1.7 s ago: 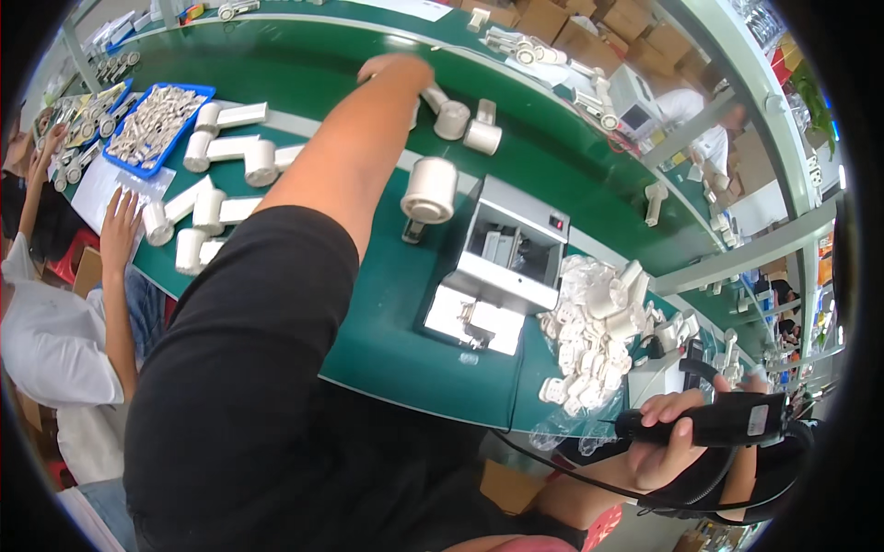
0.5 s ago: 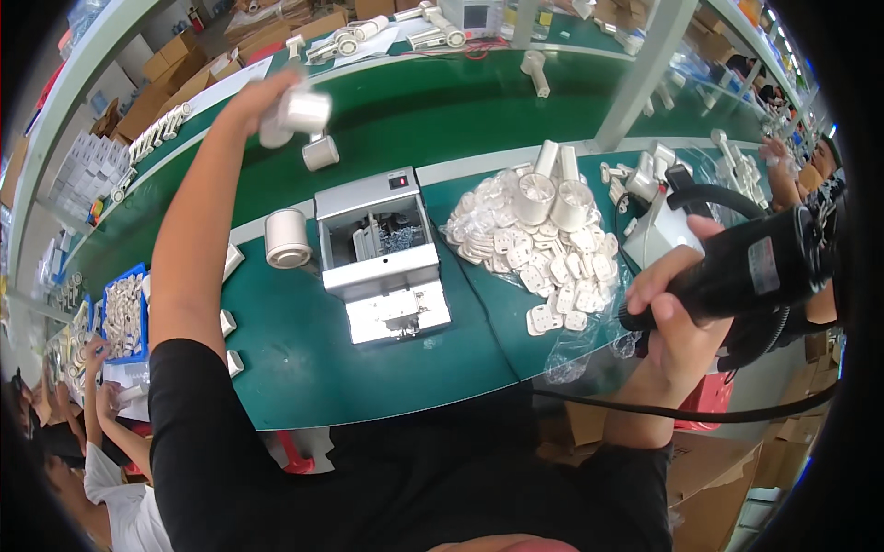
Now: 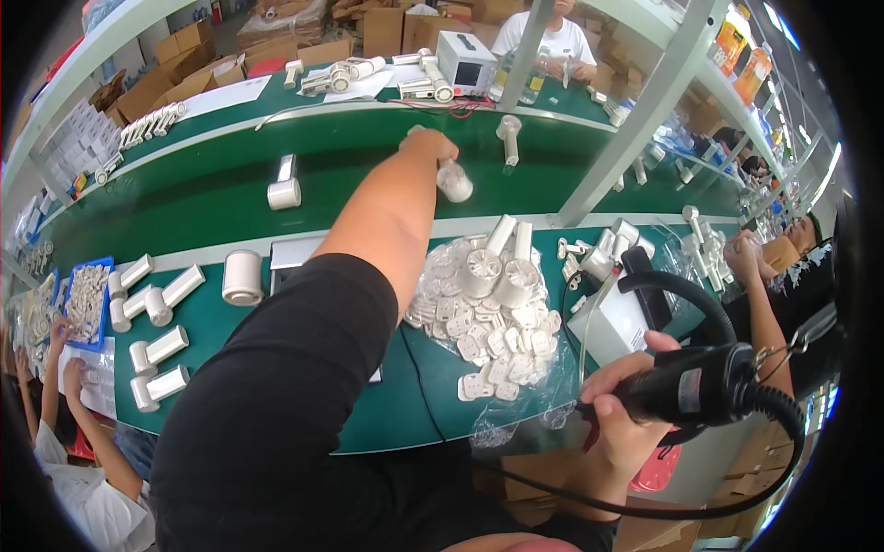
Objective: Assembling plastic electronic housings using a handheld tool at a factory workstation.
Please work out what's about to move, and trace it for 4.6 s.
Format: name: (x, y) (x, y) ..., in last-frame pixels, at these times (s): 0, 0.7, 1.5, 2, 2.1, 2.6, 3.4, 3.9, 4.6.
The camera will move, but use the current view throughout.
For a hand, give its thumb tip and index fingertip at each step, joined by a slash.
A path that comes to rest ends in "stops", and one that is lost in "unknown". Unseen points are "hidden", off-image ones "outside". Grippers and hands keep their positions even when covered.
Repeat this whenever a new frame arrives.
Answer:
black electric screwdriver: (684, 386) (575, 334) (374, 277) (374, 277) (374, 277) (357, 301) (335, 426) (315, 432) (370, 355)
white handheld fan housing: (285, 186) (284, 187) (184, 391) (290, 454) (284, 454) (268, 441) (272, 449) (273, 451) (251, 449)
white handheld fan housing: (453, 178) (459, 195) hidden hidden hidden hidden hidden hidden hidden
white handheld fan housing: (413, 137) (412, 174) stops
small white end cap: hidden hidden hidden (314, 435) (314, 431) (295, 415) (315, 414) (318, 417) (303, 414)
left hand: (451, 159)/(444, 156) (299, 174)/(289, 164) (198, 353)/(189, 322) (321, 459)/(323, 394) (317, 454)/(319, 394) (306, 440)/(296, 393) (330, 437)/(312, 389) (333, 438)/(318, 394) (318, 451)/(304, 385)
right hand: (596, 398)/(651, 330) (537, 341)/(580, 270) (497, 345)/(495, 332) (320, 422)/(308, 412) (318, 425)/(315, 410) (288, 303)/(309, 263) (292, 472)/(228, 394) (280, 480)/(234, 399) (324, 371)/(308, 327)

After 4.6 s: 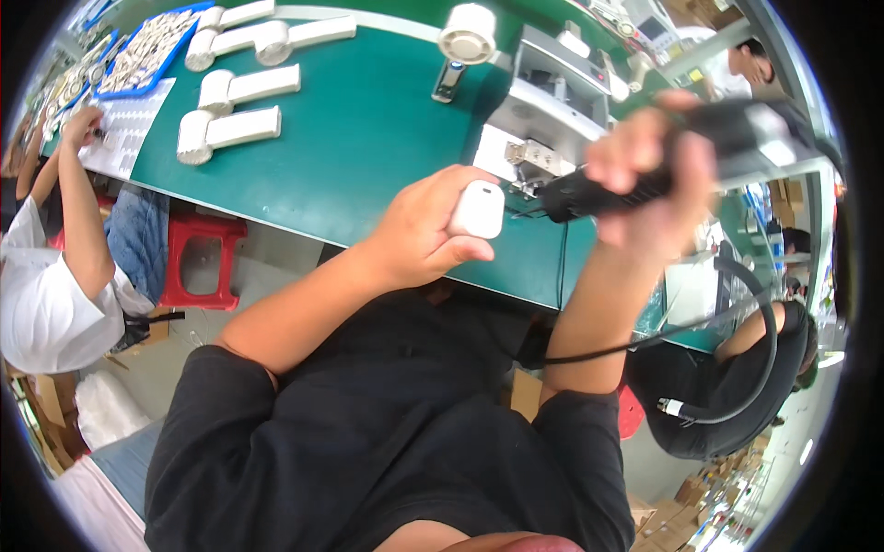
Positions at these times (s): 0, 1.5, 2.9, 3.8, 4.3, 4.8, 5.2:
black electric screwdriver: (677, 159) (713, 177) (694, 104) (694, 104) (604, 58) (643, 121) (702, 199)
white handheld fan housing: (474, 215) (171, 92) hidden (172, 99) stops
white handheld fan housing: hidden hidden outside (463, 203) (473, 204) (470, 209) (495, 219)
small white end cap: hidden hidden hidden (486, 198) (492, 201) (489, 204) (510, 214)
left hand: (495, 262)/(486, 175) (201, 83)/(197, 61) outside (501, 237)/(502, 177) (501, 232)/(504, 177) (497, 242)/(500, 177) (523, 253)/(523, 192)
right hand: (698, 141)/(671, 95) (761, 212)/(720, 94) (628, 252)/(628, 238) (499, 187)/(503, 177) (620, 15)/outside (592, 112)/(619, 86) (746, 198)/(743, 110)

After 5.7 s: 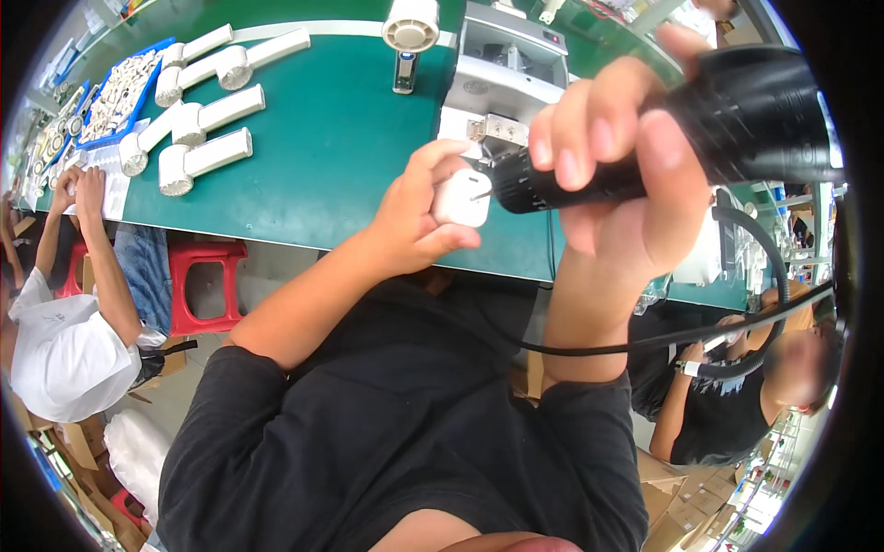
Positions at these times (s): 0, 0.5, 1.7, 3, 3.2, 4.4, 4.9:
black electric screwdriver: (670, 138) (585, 71) (731, 204) (721, 115) (696, 87) (627, 53) (627, 53)
white handheld fan housing: (457, 203) (420, 191) (377, 166) hidden hidden (144, 162) (144, 162)
white handheld fan housing: (571, 26) (571, 26) (571, 26) (571, 26) outside (454, 191) (473, 203)
small white end cap: (464, 197) (420, 176) (394, 151) hidden hidden hidden hidden
small white end cap: hidden hidden hidden hidden hidden (544, 192) (480, 195)
left hand: (483, 238)/(472, 157) (434, 217)/(434, 148) (425, 225)/(400, 118) outside outside (487, 223)/(472, 164) (490, 229)/(492, 159)
right hand: (663, 120)/(661, 27) (538, 73)/(561, 45) (771, 236)/(763, 116) (658, 139)/(682, 87) (624, 138)/(651, 79) (557, 186)/(552, 168) (585, 102)/(618, 80)

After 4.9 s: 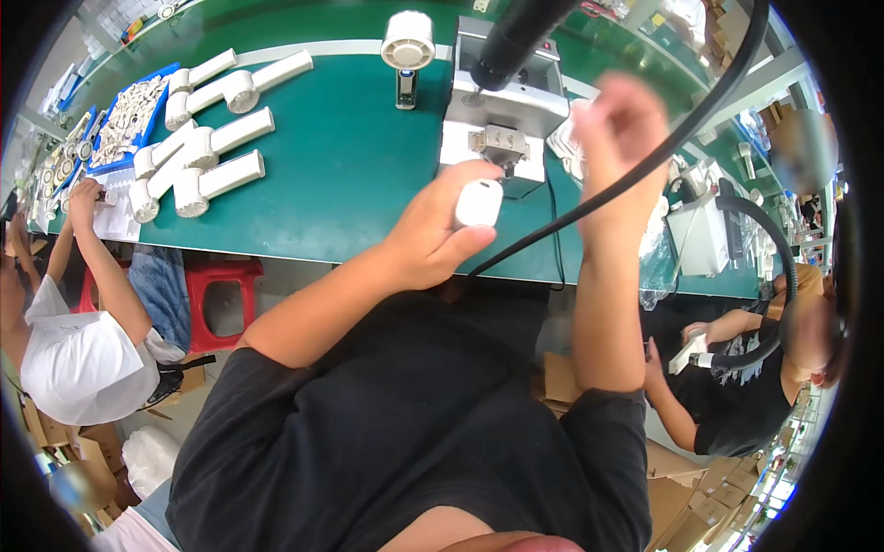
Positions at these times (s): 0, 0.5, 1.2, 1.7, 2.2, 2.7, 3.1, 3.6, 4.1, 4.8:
black electric screwdriver: (522, 34) (594, 70) (622, 124) (635, 133) (588, 90) (639, 157) (644, 149) (643, 121) (603, 57) (627, 56)
white handheld fan housing: (474, 211) (449, 200) (473, 207) (470, 205) (456, 201) (479, 204) (484, 203) (356, 226) (287, 189) (277, 111)
small white end cap: (479, 203) (454, 192) (480, 200) (476, 199) (462, 193) (486, 197) (492, 195) (370, 202) hidden hidden
left hand: (489, 234)/(489, 168) (461, 223)/(459, 160) (498, 228)/(488, 169) (493, 228)/(477, 169) (475, 227)/(465, 169) (505, 241)/(488, 171) (514, 237)/(494, 173) (390, 229)/(369, 178) (356, 176)/(329, 143) (332, 108)/(315, 104)
right hand: (568, 107)/(600, 81) (554, 50)/(560, 28) (704, 78)/(637, 9) (721, 111)/(644, 22) (543, 81)/(550, 57) (724, 126)/(663, 34) (694, 122)/(651, 48) (749, 121)/(707, 83) (641, 21)/outside (664, 38)/outside

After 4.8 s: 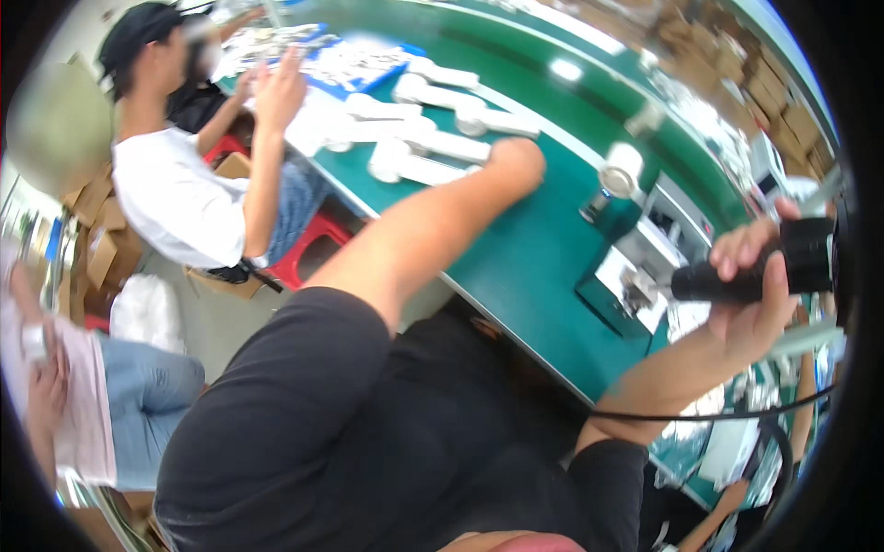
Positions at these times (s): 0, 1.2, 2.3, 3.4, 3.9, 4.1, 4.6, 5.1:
black electric screwdriver: (757, 269) (750, 235) stops
white handheld fan housing: (500, 155) (503, 182) stops
white handheld fan housing: hidden (645, 107) (752, 114) (770, 296) (765, 289) (763, 292) (756, 303) (738, 316)
left hand: (535, 181)/(524, 168) (631, 103)/(623, 113) (739, 150)/(746, 159) (539, 279)/(538, 283) (541, 292)/(539, 289) (564, 299)/(565, 296) (572, 304)/(573, 303) (577, 300)/(579, 296)
right hand: (779, 266)/(776, 190) (714, 402)/(718, 396) (769, 136)/(752, 139) (764, 278)/(762, 286) (776, 283)/(777, 282) (790, 299)/(790, 297) (764, 275)/(764, 278) (732, 295)/(742, 295)

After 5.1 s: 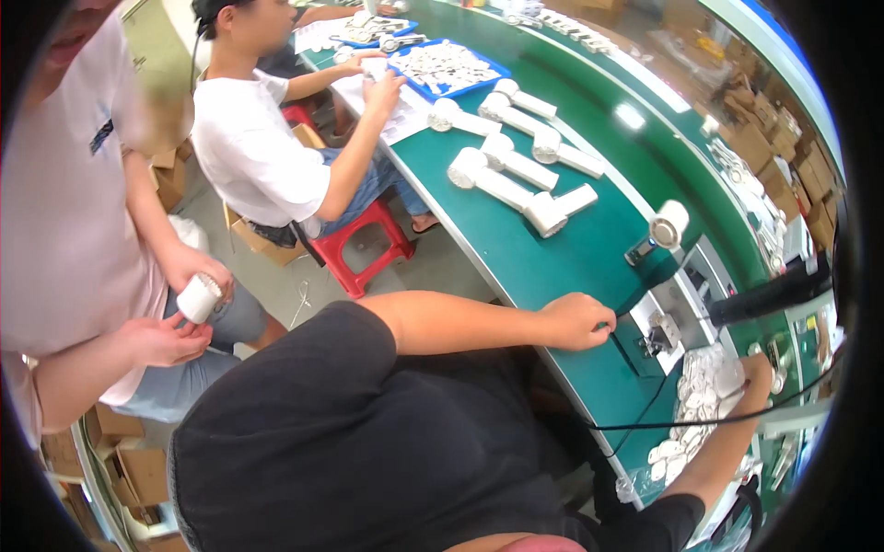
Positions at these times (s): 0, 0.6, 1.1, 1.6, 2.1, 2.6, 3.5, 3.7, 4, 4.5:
black electric screwdriver: (773, 294) (773, 294) (773, 294) (773, 294) (773, 294) (773, 294) (761, 358) (753, 334) (744, 346) (748, 344)
white handheld fan housing: (744, 381) (691, 392) (602, 325) (627, 346) (590, 359) (600, 341) (623, 344) stops
small white end cap: hidden hidden (702, 411) (661, 358) (624, 351) (627, 326) (631, 342) stops
left hand: (606, 332)/(609, 329) (617, 361)/(641, 333) (609, 347)/(628, 321) (623, 371)/(647, 336) (622, 341)/(635, 374) (619, 344)/(647, 333) (623, 363)/(648, 323) (622, 367)/(646, 330) (623, 372)/(645, 331) (625, 375)/(646, 329)
right hand: (744, 364)/(752, 366) (693, 395)/(736, 353) (693, 413)/(705, 407) (653, 384)/(677, 350) (626, 394)/(630, 359) (733, 362)/(746, 345) (782, 343)/(781, 301) (782, 324)/(775, 280) (785, 339)/(778, 288) (771, 344)/(773, 295)

